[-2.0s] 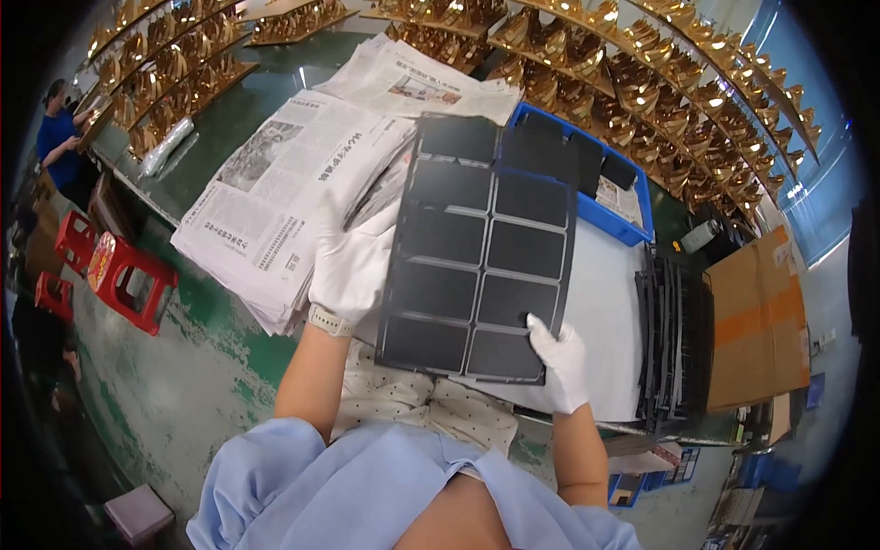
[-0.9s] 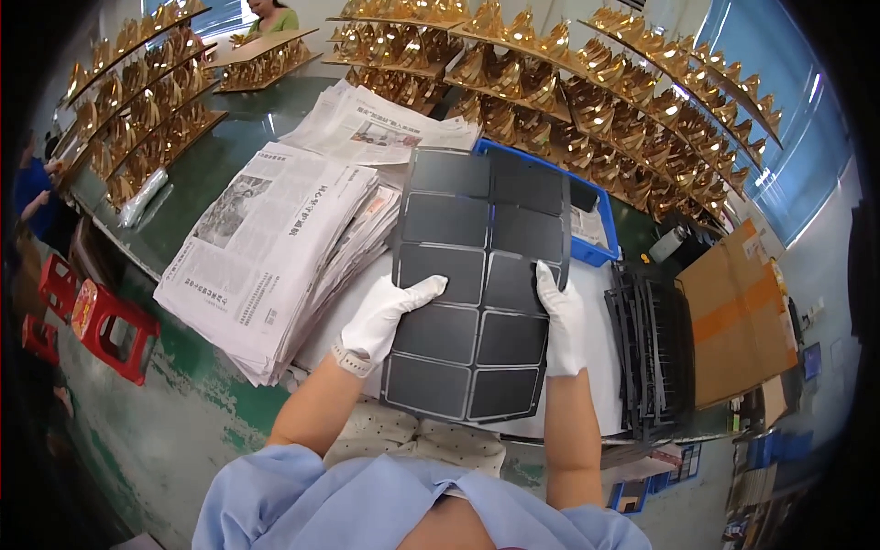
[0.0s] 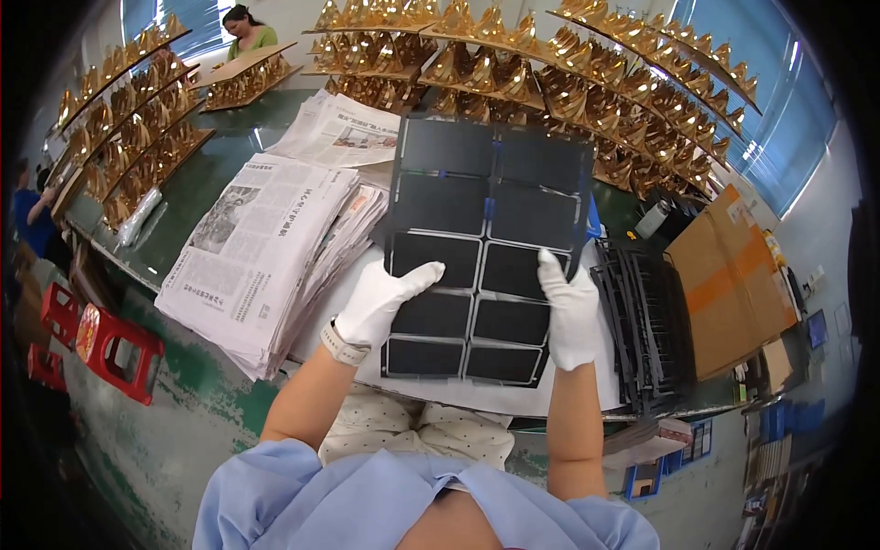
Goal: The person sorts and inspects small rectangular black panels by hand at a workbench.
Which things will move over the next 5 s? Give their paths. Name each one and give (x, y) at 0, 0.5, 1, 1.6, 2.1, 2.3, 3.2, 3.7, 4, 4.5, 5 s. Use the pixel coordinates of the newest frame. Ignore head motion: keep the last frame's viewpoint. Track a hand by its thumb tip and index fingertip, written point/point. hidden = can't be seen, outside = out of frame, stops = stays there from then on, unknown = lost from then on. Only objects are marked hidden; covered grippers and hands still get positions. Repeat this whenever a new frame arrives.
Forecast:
black die-cut panel sheet frame: (484, 243) (481, 253) (497, 270) (500, 260) (503, 282) (505, 278) (508, 284) (506, 273) (504, 277) (490, 268) (491, 271)
left hand: (436, 267)/(436, 253) (435, 279)/(431, 267) (450, 285)/(450, 271) (436, 252)/(443, 221) (471, 231)/(473, 221) (469, 230)/(471, 213) (461, 249)/(461, 223) (426, 272)/(428, 262) (422, 278)/(425, 277) (413, 283)/(417, 273) (416, 294)/(420, 286)
right hand: (532, 248)/(527, 250) (520, 270)/(516, 265) (528, 289)/(531, 278) (540, 287)/(539, 274) (571, 248)/(574, 238) (573, 250)/(578, 236) (579, 238)/(579, 230) (579, 227)/(577, 222) (575, 223)/(567, 220) (565, 221)/(559, 216) (572, 204)/(572, 208)

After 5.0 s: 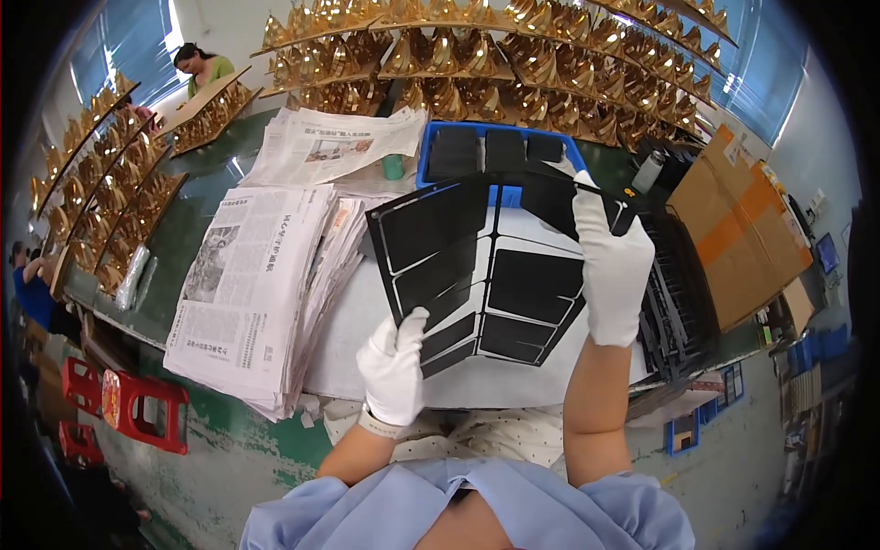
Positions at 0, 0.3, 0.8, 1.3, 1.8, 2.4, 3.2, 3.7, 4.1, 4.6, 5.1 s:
black die-cut panel sheet frame: (487, 272) (493, 267) (473, 250) (499, 256) (495, 271) (486, 297) (434, 271) (411, 266) (399, 271) (394, 276) (402, 267)
left hand: (412, 310)/(414, 300) (422, 312)/(425, 302) (439, 330)/(437, 324) (451, 329)/(446, 314) (450, 308)/(449, 314) (452, 227)/(442, 263) (402, 242)/(411, 241) (373, 246)/(383, 245) (360, 244)/(368, 247) (354, 239)/(367, 249) (370, 245)/(382, 251)
right hand: (563, 182)/(565, 185) (545, 234)/(550, 227) (506, 306)/(517, 327) (537, 303)/(536, 327) (536, 294)/(545, 328) (519, 276)/(520, 251) (472, 267)/(476, 251) (462, 221)/(469, 209) (455, 221)/(465, 214) stops

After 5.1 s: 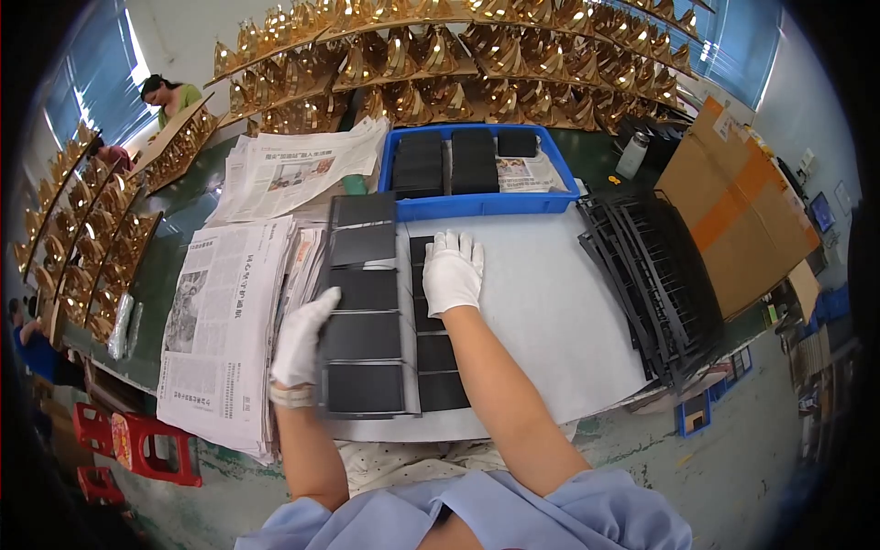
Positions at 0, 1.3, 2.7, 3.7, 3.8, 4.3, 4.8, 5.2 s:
black die-cut panel sheet frame: (369, 305) (329, 308) (575, 323) (529, 328) (524, 321) (475, 331) stops
left hand: (330, 287)/(346, 289) (285, 297)/(300, 282) (567, 322)/(536, 263) (512, 270)/(515, 304) (513, 271)/(514, 305) (451, 277)/(455, 308) (447, 282)/(449, 313) (431, 289)/(434, 313)
right hand: (424, 239)/(436, 227) (428, 234)/(441, 221) (594, 269)/(600, 270) (559, 313)/(562, 295) (567, 280)/(566, 278) (513, 246)/(517, 235) stops

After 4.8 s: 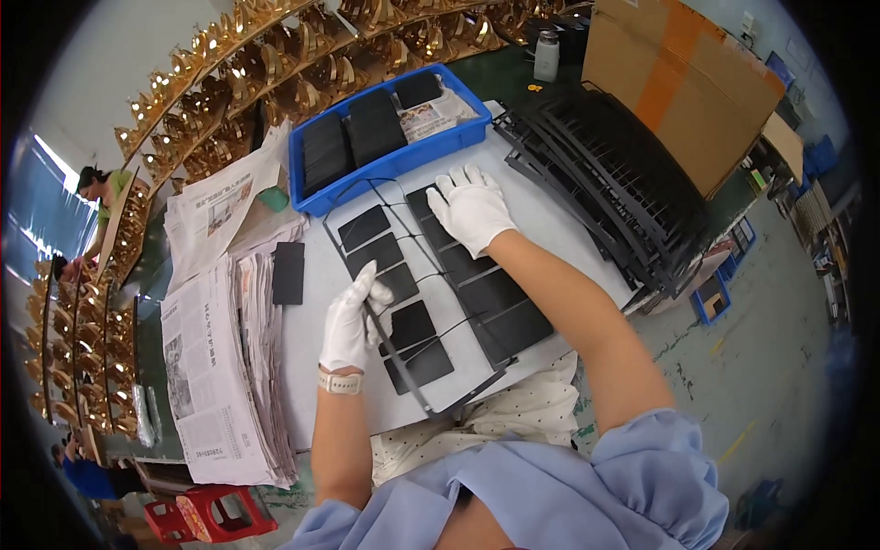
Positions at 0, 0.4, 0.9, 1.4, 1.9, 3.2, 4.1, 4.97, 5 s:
black die-cut panel sheet frame: (413, 296) (412, 296) (442, 279) (450, 262) (454, 256) (610, 185) (578, 165) stops
bunch of small black panels: (396, 289) (396, 289) (396, 289) (396, 289) (396, 289) (396, 289) (421, 266) (407, 235) (407, 235)
left hand: (357, 258)/(372, 288) (349, 270)/(362, 292) (399, 241)/(405, 271) (415, 238)/(423, 272) (411, 233)/(427, 263) (414, 311)/(399, 294) (382, 336)/(377, 311) (376, 302)/(363, 280) (375, 299)/(362, 277)
right hand: (426, 188)/(436, 175) (427, 182)/(433, 169) (429, 183)/(433, 169) (425, 183)/(431, 169) (426, 182)/(431, 168) (658, 117)/(662, 136) (502, 286)/(485, 271) (455, 219)/(437, 195) (454, 219)/(437, 195)

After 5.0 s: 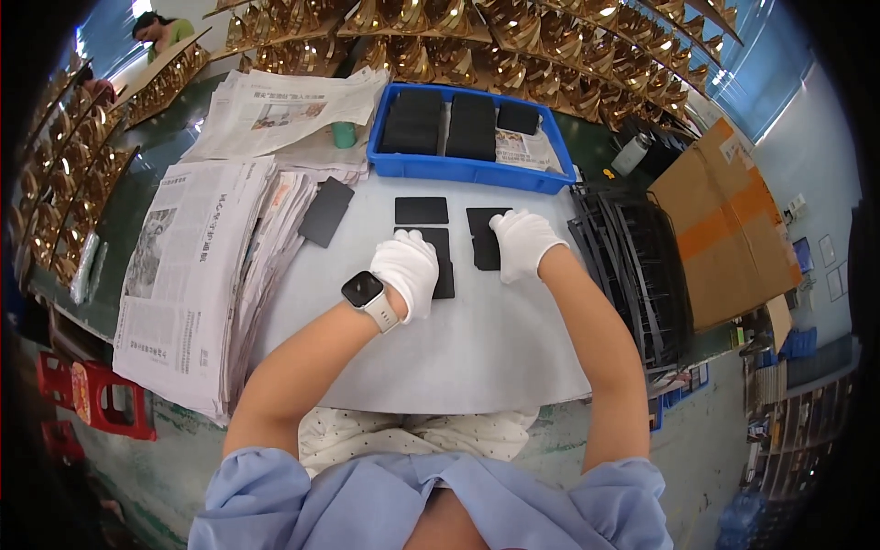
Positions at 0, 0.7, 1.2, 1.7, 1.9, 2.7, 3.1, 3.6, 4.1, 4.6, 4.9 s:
bunch of small black panels: (457, 247) (440, 220) (426, 235) (423, 256) (427, 262) (392, 239) (479, 85) (511, 96) (451, 99) stops
left hand: (405, 289)/(404, 263) (406, 262)/(405, 232) (406, 252)/(400, 220) (458, 270)/(434, 219) (451, 276)/(436, 235) (416, 253)/(379, 199) (411, 232)/(360, 190) (404, 220)/(372, 201) (397, 239)/(384, 215) (388, 229)/(380, 208) (391, 228)/(387, 211)
right hand: (507, 257)/(502, 229) (478, 221)/(475, 187) (452, 232)/(441, 204) (426, 269)/(392, 217) (427, 298)/(404, 226) (393, 233)/(399, 228) (488, 99)/(490, 98) (508, 74)/(519, 76) (228, 160)/(249, 149) (212, 162)/(235, 155) (207, 146)/(224, 133)

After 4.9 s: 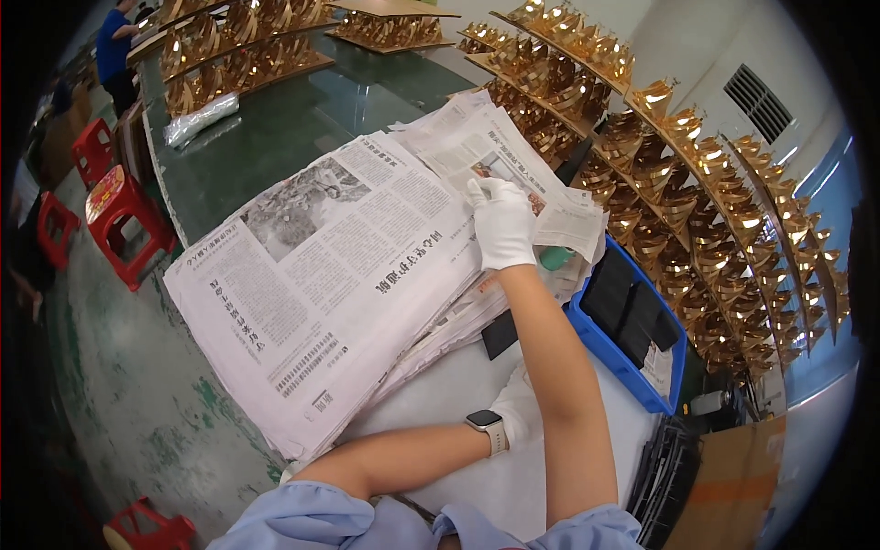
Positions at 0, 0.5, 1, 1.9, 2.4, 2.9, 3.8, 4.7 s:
newspaper sheet: (330, 282) (313, 283) (319, 282) (538, 183) (489, 171) (489, 171) (489, 171) (507, 179)
green tape roll: (554, 256) (554, 256) (554, 256) hidden hidden hidden (551, 256) (547, 320)
right hand: (448, 181)/(467, 181) (412, 200)/(441, 208) (418, 190)/(437, 193) (600, 215)/(602, 218) (450, 196)/(467, 190) (411, 219)/(451, 209) (557, 258)/(561, 250) (552, 253)/(552, 244)

